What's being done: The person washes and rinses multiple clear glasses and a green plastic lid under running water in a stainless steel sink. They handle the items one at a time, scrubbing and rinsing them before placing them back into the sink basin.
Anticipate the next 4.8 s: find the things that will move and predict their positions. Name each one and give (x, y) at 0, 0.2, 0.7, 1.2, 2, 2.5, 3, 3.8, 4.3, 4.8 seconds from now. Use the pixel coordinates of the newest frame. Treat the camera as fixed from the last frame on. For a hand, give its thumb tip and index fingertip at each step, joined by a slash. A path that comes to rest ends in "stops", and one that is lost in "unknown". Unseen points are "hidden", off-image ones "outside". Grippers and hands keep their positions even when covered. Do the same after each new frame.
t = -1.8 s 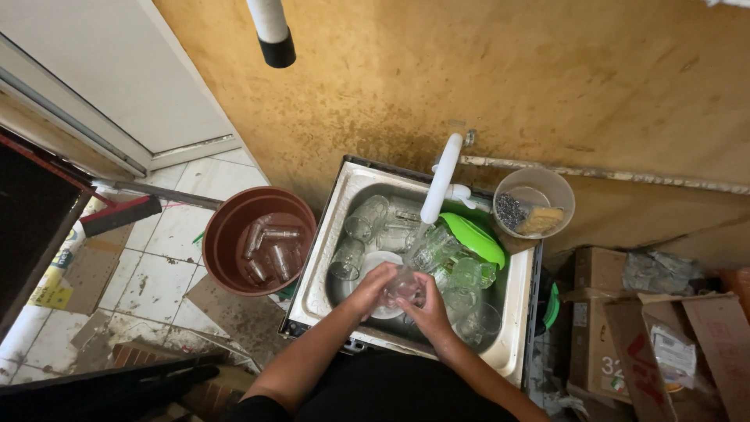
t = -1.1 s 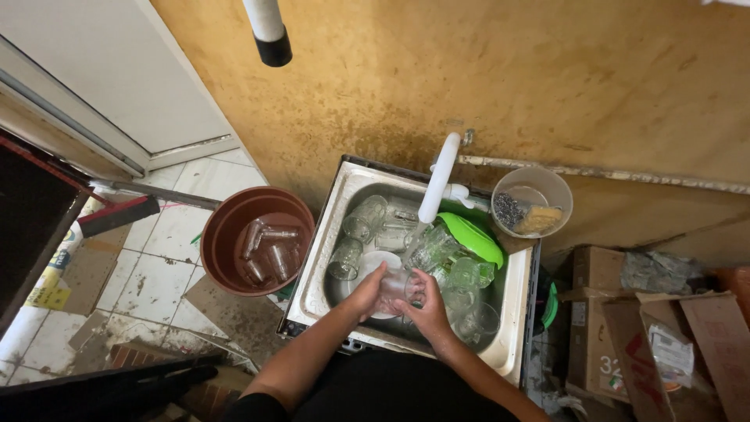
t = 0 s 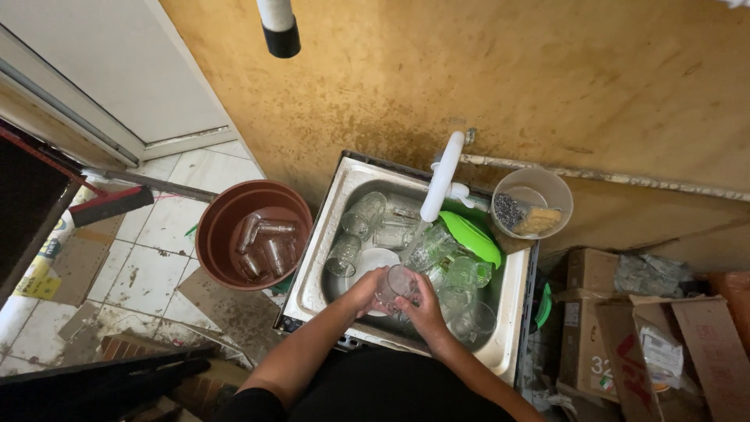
clear drinking glass: (397, 286) (395, 286) (395, 289) (398, 291) (407, 293) (408, 293) stops
small white plate: (375, 281) (375, 281) (375, 281) (375, 281) (375, 281) (375, 281) (375, 281) (378, 291) stops
left hand: (392, 264)/(397, 276) (392, 262)/(400, 278) (394, 265)/(408, 283) (395, 266)/(403, 280) (412, 272)/(410, 276) (391, 274)/(396, 260) (395, 269)/(402, 258) (396, 276)/(396, 257) (388, 276)/(392, 263) (390, 274)/(390, 265)
right hand: (396, 296)/(406, 268) (394, 296)/(402, 267) (381, 323)/(399, 273) (387, 310)/(399, 278) (391, 308)/(404, 279) (392, 306)/(405, 280) (393, 306)/(406, 281) (397, 305)/(415, 277) stops

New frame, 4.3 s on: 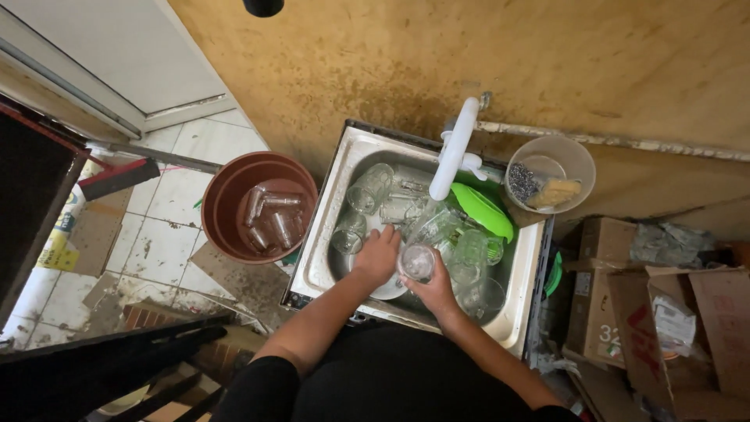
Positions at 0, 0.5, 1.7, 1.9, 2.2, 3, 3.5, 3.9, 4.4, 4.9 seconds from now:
left hand: (393, 250)/(397, 236) (395, 247)/(396, 239) (399, 253)/(400, 230) (398, 259)/(402, 234) (416, 266)/(413, 242) (405, 248)/(405, 240) (398, 237)/(407, 245) (397, 239)/(401, 247) (399, 250)/(407, 253) (395, 257)/(404, 261)

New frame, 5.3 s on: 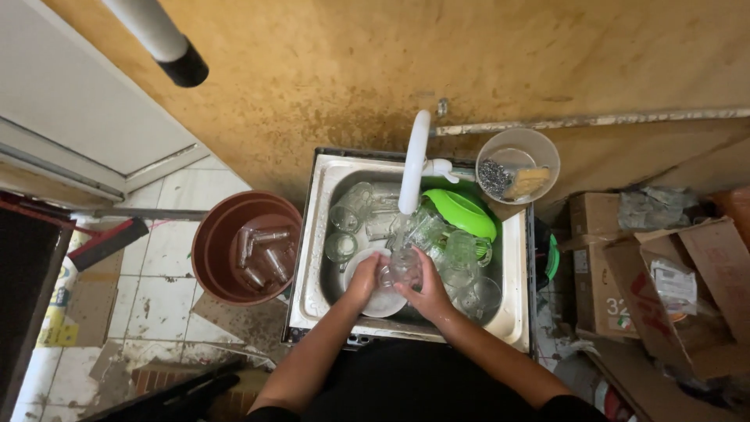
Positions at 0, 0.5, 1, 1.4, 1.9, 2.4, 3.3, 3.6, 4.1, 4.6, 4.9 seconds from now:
left hand: (378, 252)/(392, 260) (389, 253)/(385, 247) (383, 249)/(392, 270) (383, 250)/(399, 277) (392, 254)/(389, 265) (385, 259)/(396, 259) (400, 276)/(396, 253) (391, 258)/(394, 245) (389, 259)/(395, 254) (405, 283)/(394, 253) (404, 282)/(394, 251)
right hand: (395, 284)/(414, 245) (392, 286)/(405, 253) (406, 272)/(397, 258) (391, 297)/(402, 252) (390, 294)/(400, 254) (390, 290)/(405, 255) (392, 289)/(407, 254) (396, 290)/(409, 255) (395, 288)/(405, 251) (399, 280)/(405, 251) (410, 271)/(406, 251)

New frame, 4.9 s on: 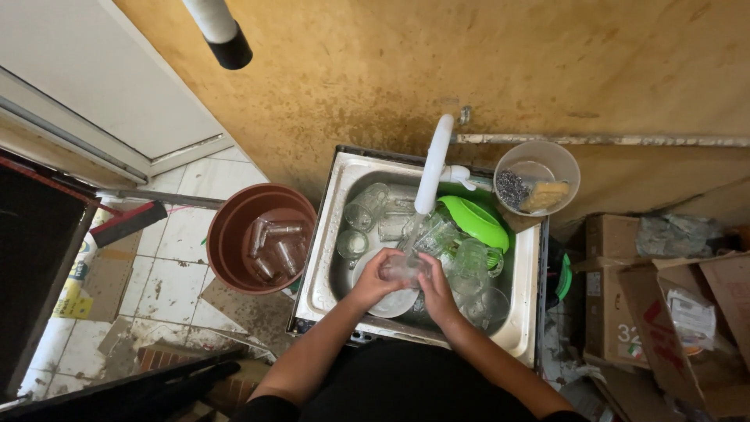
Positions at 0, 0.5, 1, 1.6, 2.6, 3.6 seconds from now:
left hand: (412, 284)/(405, 252) (400, 253)/(405, 257) (389, 254)/(394, 259) (400, 256)/(406, 269) (410, 263)/(413, 264) (396, 260)/(403, 269)
right hand: (420, 273)/(417, 253) (417, 274)/(418, 258) (401, 289)/(415, 256) (403, 286)/(413, 256) (421, 273)/(418, 250) (413, 277)/(421, 258)

